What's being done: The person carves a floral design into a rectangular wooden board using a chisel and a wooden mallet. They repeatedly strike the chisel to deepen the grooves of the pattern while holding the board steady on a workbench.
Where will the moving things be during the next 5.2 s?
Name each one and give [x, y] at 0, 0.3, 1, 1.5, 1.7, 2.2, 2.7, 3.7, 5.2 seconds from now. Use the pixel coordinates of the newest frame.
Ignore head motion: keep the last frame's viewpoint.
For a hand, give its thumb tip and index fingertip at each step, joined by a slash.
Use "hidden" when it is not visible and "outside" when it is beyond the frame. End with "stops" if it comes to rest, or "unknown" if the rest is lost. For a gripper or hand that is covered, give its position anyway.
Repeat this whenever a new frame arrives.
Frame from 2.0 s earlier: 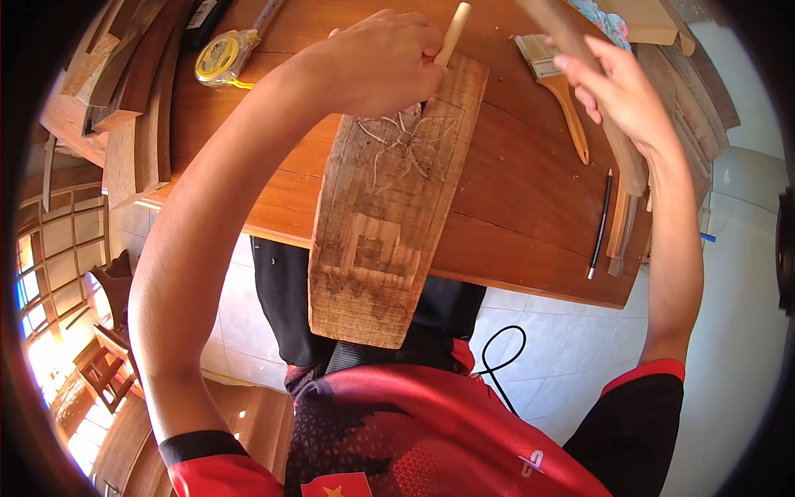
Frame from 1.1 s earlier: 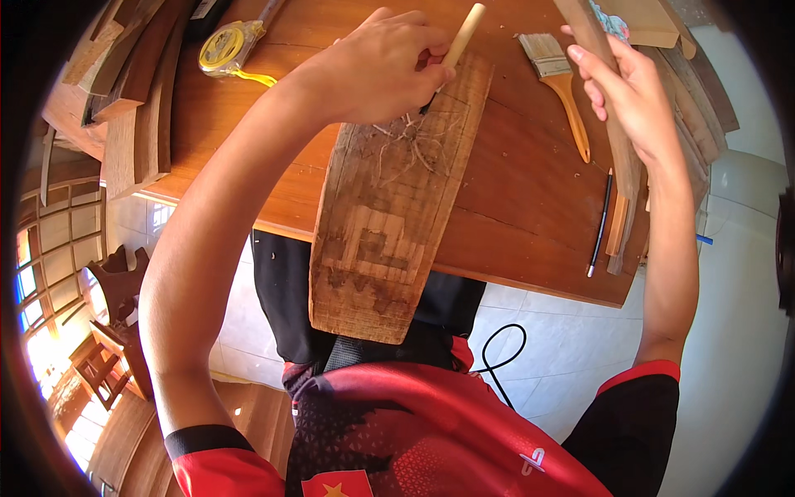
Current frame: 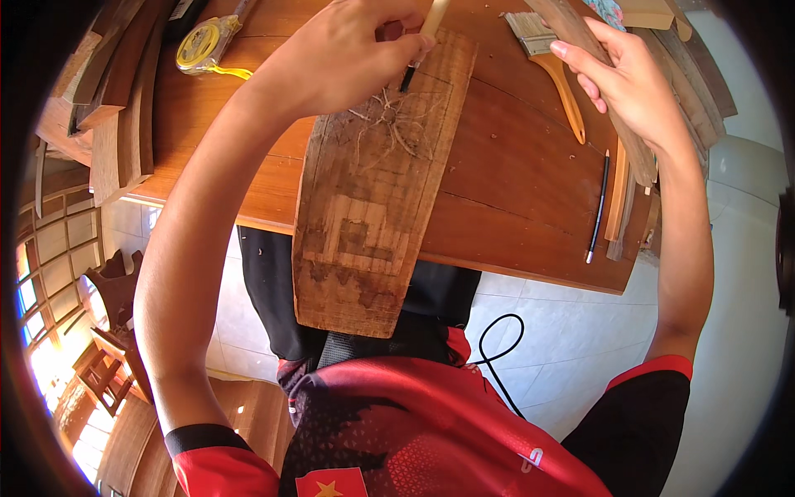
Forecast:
chisel with pale wooden handle: [426, 35] [427, 35] [422, 40] [423, 44] [423, 49] [424, 54] [423, 57] [255, 13] [214, 86]
long wooden mallet stick: [600, 62] [600, 66] [604, 60] [601, 63] [594, 65] [581, 84] [583, 86] [472, 84] [514, 24]
left hand: [428, 35]/[400, 42] [427, 38]/[406, 39] [418, 52]/[399, 38] [419, 58]/[419, 37] [420, 52]/[419, 38] [424, 61]/[426, 43] [423, 62]/[420, 40] [251, 21]/[276, 40] [220, 102]/[237, 111]
right hand: [551, 46]/[566, 63] [553, 50]/[560, 59] [547, 32]/[554, 46] [546, 34]/[551, 45] [542, 38]/[547, 46] [540, 55]/[546, 65] [538, 65]/[531, 60] [440, 138]/[463, 100] [443, 34]/[512, 26]

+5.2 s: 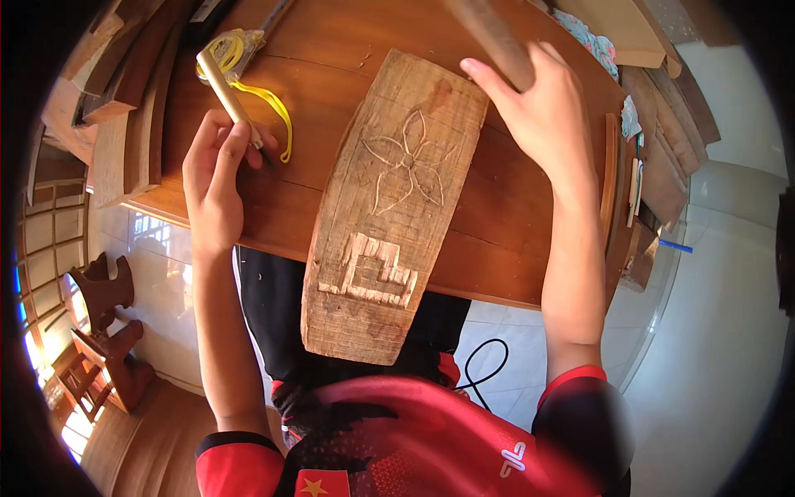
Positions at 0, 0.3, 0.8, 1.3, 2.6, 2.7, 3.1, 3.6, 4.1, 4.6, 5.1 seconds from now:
chisel with pale wooden handle: [234, 106] [237, 106] [237, 100] [357, 74] [437, 54] [448, 56] [475, 63] [474, 61] [475, 64] [483, 69] [483, 73]
long wooden mallet stick: [519, 72] [540, 66] [533, 109] [524, 136] [526, 139] [527, 140] [548, 139] [579, 124] [572, 118] [576, 120] [578, 124]
left hand: [239, 123]/[255, 133] [240, 122]/[258, 130] [247, 119]/[264, 115] [364, 112]/[362, 117] [440, 63]/[426, 53] [447, 64]/[434, 59] [464, 70]/[447, 72] [466, 68]/[460, 61] [467, 76]/[448, 65] [474, 73]/[455, 73] [475, 80]/[457, 76]
right hand: [455, 79]/[516, 72] [478, 72]/[523, 71] [519, 95]/[517, 99] [523, 126]/[505, 127] [521, 126]/[504, 127] [522, 127]/[505, 127] [549, 122]/[524, 117] [580, 107]/[552, 96] [570, 99]/[545, 92] [574, 106]/[551, 95] [585, 110]/[560, 98]

